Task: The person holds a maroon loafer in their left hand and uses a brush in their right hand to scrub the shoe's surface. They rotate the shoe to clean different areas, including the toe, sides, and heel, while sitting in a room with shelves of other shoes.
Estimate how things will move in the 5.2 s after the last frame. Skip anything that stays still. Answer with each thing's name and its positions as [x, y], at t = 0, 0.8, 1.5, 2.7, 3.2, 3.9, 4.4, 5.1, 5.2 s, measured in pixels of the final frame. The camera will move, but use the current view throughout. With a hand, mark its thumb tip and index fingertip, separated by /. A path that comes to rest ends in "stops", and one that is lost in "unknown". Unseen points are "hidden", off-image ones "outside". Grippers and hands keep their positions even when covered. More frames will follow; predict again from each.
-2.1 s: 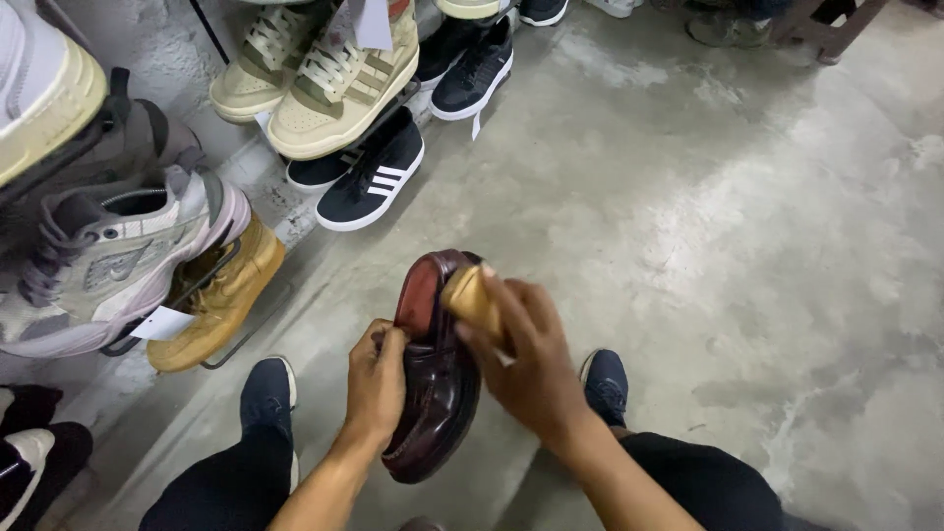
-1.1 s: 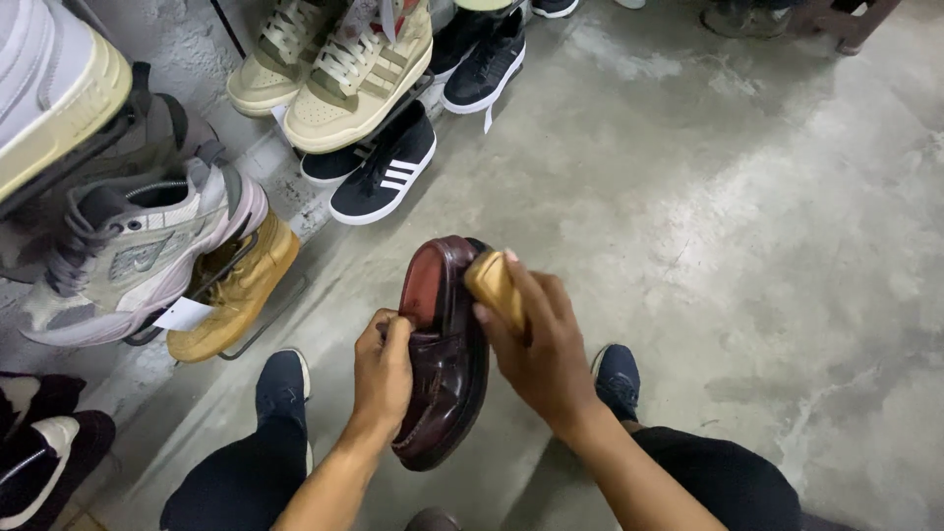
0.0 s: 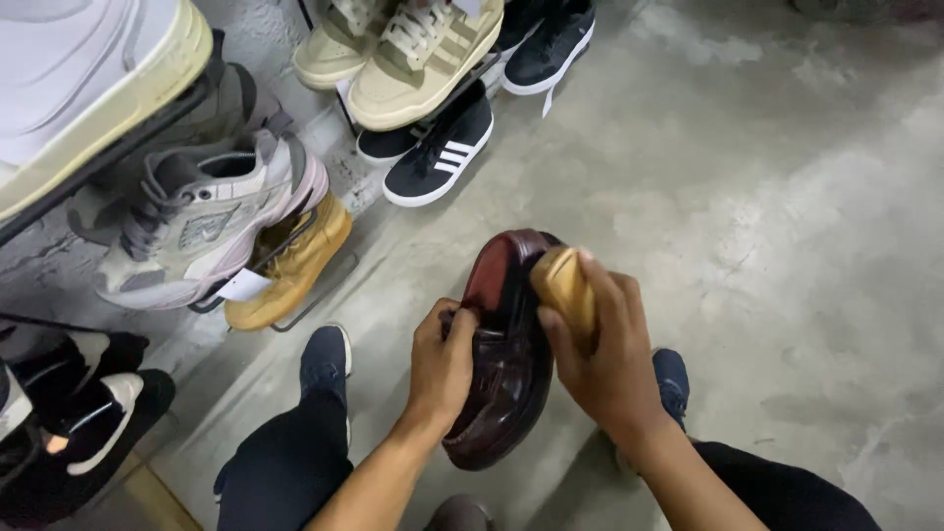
wooden shoe brush: [565, 294] [572, 288] [537, 309] [534, 313] [529, 316] [574, 284] [575, 277] [550, 293] [533, 305]
right hand: [548, 316]/[583, 256] [552, 304]/[592, 255] [525, 338]/[556, 278] [522, 344]/[550, 284] [512, 342]/[543, 278] [556, 304]/[595, 244] [557, 296]/[599, 239] [525, 317]/[562, 254] [513, 333]/[544, 267]

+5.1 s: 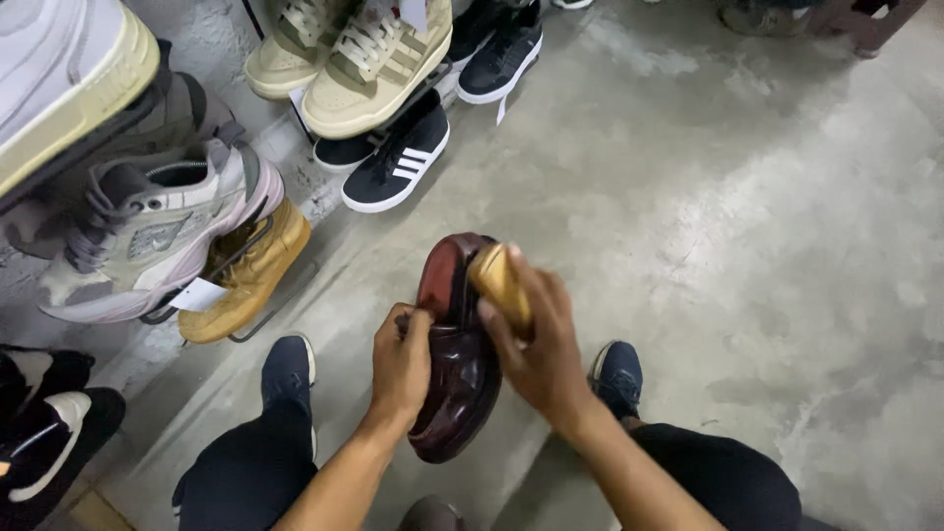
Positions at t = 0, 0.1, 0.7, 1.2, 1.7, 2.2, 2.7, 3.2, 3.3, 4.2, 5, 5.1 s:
wooden shoe brush: [500, 288] [485, 299] [493, 295] [491, 300] [481, 307] [480, 312] [494, 299] [501, 292] [476, 314] [492, 294] [487, 303] [498, 291]
right hand: [479, 311]/[509, 250] [467, 326]/[493, 263] [473, 327]/[502, 265] [468, 329]/[499, 265] [472, 341]/[494, 283] [465, 339]/[492, 276] [474, 326]/[507, 265] [482, 324]/[513, 260] [468, 341]/[490, 276] [482, 324]/[507, 265] [474, 336]/[496, 270] [479, 318]/[504, 257]

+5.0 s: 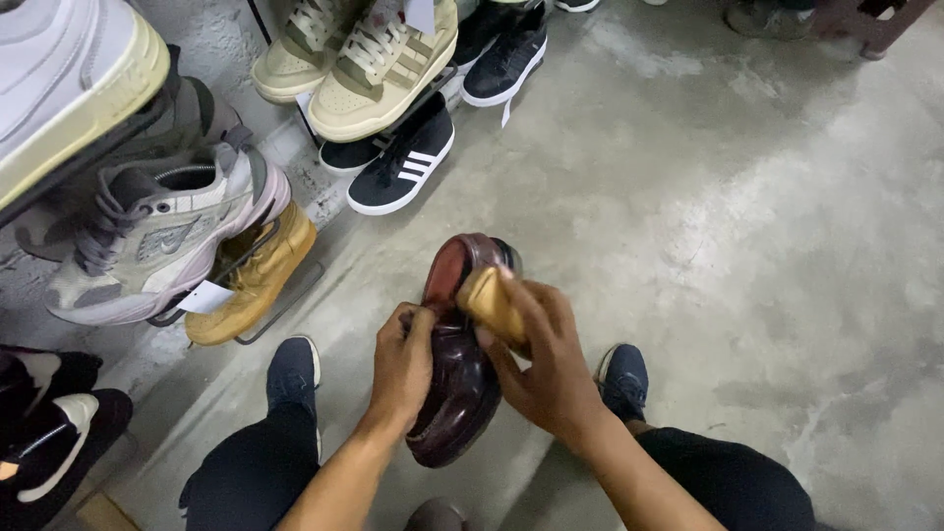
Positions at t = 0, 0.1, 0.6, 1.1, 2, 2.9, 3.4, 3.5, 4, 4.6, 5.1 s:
maroon leather loafer: [459, 351] [457, 348] [451, 344] [446, 345] [487, 351] [504, 366] [499, 362] [496, 363] stops
wooden shoe brush: [494, 305] [505, 293] [490, 296] [495, 312] [538, 333] [572, 328] [571, 317] [555, 324] [538, 330] [556, 321] [559, 319]
left hand: [433, 308]/[437, 328] [433, 311]/[438, 333] [422, 305]/[428, 328] [421, 305]/[426, 323] [464, 307]/[461, 328] [481, 330]/[481, 348] [476, 329]/[480, 344] [474, 329]/[475, 347] [460, 319]/[457, 336] [464, 325]/[459, 340] [473, 325]/[467, 348]
right hand: [481, 339]/[503, 272] [486, 320]/[512, 260] [478, 327]/[506, 268] [479, 342]/[502, 278] [527, 360]/[554, 301] [549, 348]/[589, 295] [551, 330]/[597, 280] [538, 344]/[584, 287] [519, 348]/[560, 290] [536, 331]/[580, 282] [541, 333]/[586, 281]

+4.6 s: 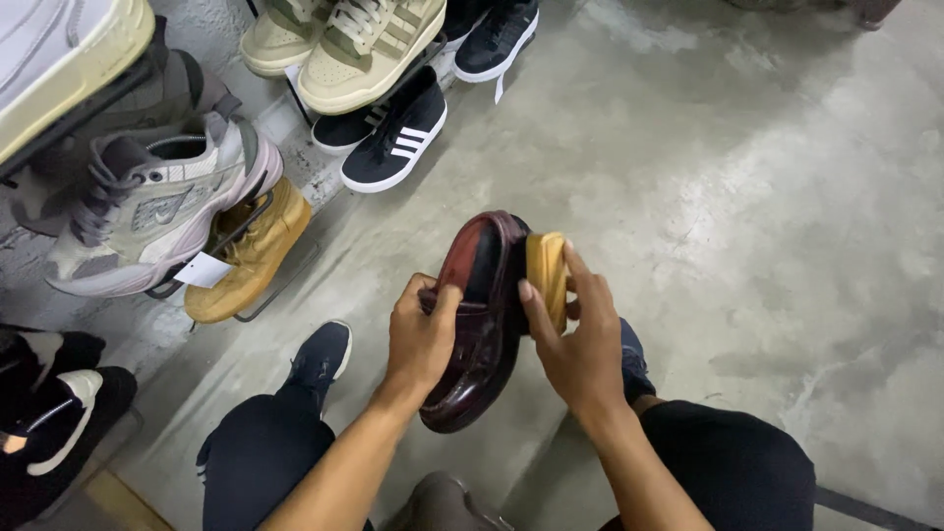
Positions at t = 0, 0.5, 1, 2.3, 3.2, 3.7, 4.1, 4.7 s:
maroon leather loafer: [476, 322] [481, 324] [479, 327] [475, 325] [481, 327] [477, 313] [473, 308] [452, 301]
wooden shoe brush: [546, 280] [549, 278] [547, 285] [541, 289] [539, 292] [526, 307] [536, 288] [506, 306]
left hand: [457, 290]/[452, 306] [465, 288]/[460, 313] [462, 288]/[455, 306] [453, 285]/[447, 305] [474, 280]/[468, 288] [483, 272]/[463, 277] [470, 269]/[450, 270] [428, 264]/[417, 268]
right hand: [526, 290]/[569, 241] [531, 292]/[574, 240] [527, 298]/[571, 245] [523, 307]/[562, 250] [530, 302]/[556, 260] [509, 324]/[541, 264] [512, 303]/[546, 254] [486, 329]/[512, 272]

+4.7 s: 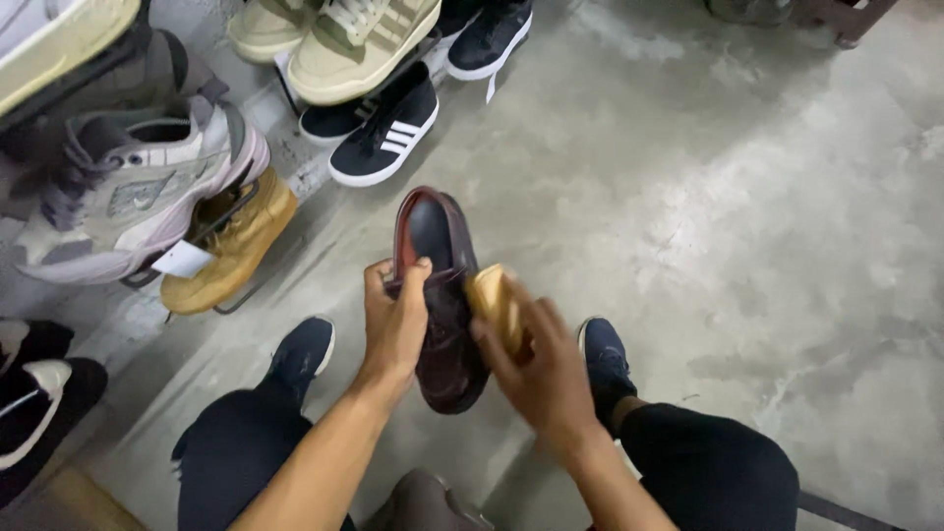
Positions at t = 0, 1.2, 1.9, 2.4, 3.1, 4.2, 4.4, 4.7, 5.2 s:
maroon leather loafer: [443, 301] [406, 270] [391, 263] [397, 261] [413, 277] [446, 306] [444, 306] [443, 305] [451, 314]
wooden shoe brush: [499, 307] [480, 326] [471, 324] [487, 312] [443, 347] [510, 309] [459, 372] [494, 325] [500, 336]
left hand: [419, 262]/[408, 266] [418, 247]/[364, 261] [401, 242]/[355, 268] [408, 236]/[362, 259] [405, 233]/[389, 244] [434, 258]/[434, 265] [432, 260]/[429, 264] [428, 259]/[428, 265] [441, 265]/[439, 274]
right hand: [477, 331]/[505, 273] [469, 346]/[485, 289] [462, 335]/[477, 293] [479, 323]/[498, 276] [436, 375]/[449, 313] [498, 324]/[517, 283] [450, 395]/[454, 344] [486, 340]/[501, 302] [492, 359]/[511, 312]

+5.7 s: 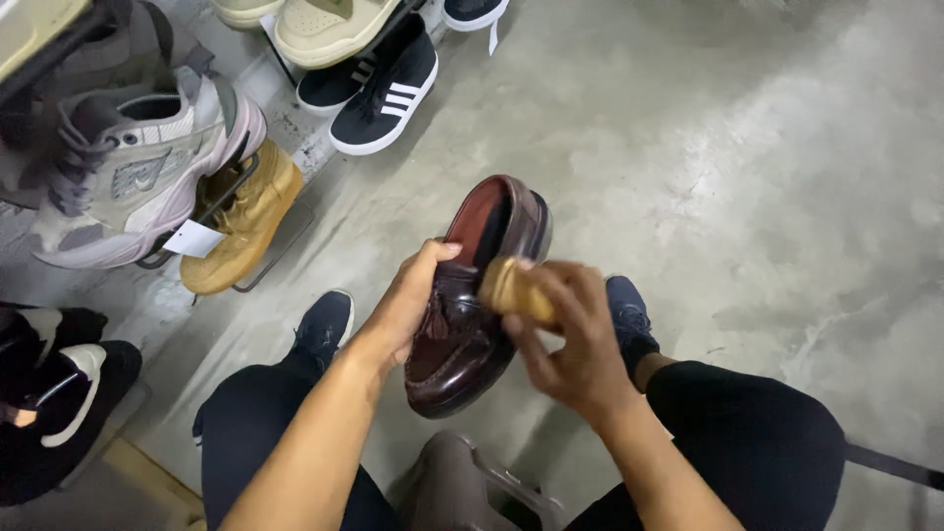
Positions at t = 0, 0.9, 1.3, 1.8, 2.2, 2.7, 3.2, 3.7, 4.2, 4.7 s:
maroon leather loafer: [470, 296] [471, 318] [490, 303] [479, 289] [479, 292] [480, 295] [477, 311] [475, 309] [468, 318] [476, 330]
wooden shoe brush: [518, 292] [531, 278] [573, 251] [543, 274] [548, 266] [556, 261] [573, 257] [556, 260] [553, 263] [566, 260]
left hand: [460, 253]/[476, 259] [464, 266]/[485, 273] [498, 301]/[493, 268] [507, 297]/[474, 243] [496, 290]/[466, 246] [463, 262]/[478, 251] [459, 280]/[485, 266] [458, 279]/[481, 266] [457, 286]/[472, 278] [471, 278]/[486, 279]
right hand: [509, 314]/[524, 272] [526, 303]/[543, 257] [561, 263]/[592, 216] [523, 292]/[567, 238] [526, 285]/[567, 223] [536, 280]/[571, 227] [558, 271]/[591, 227] [540, 285]/[570, 237] [537, 291]/[571, 234] [563, 292]/[587, 227]

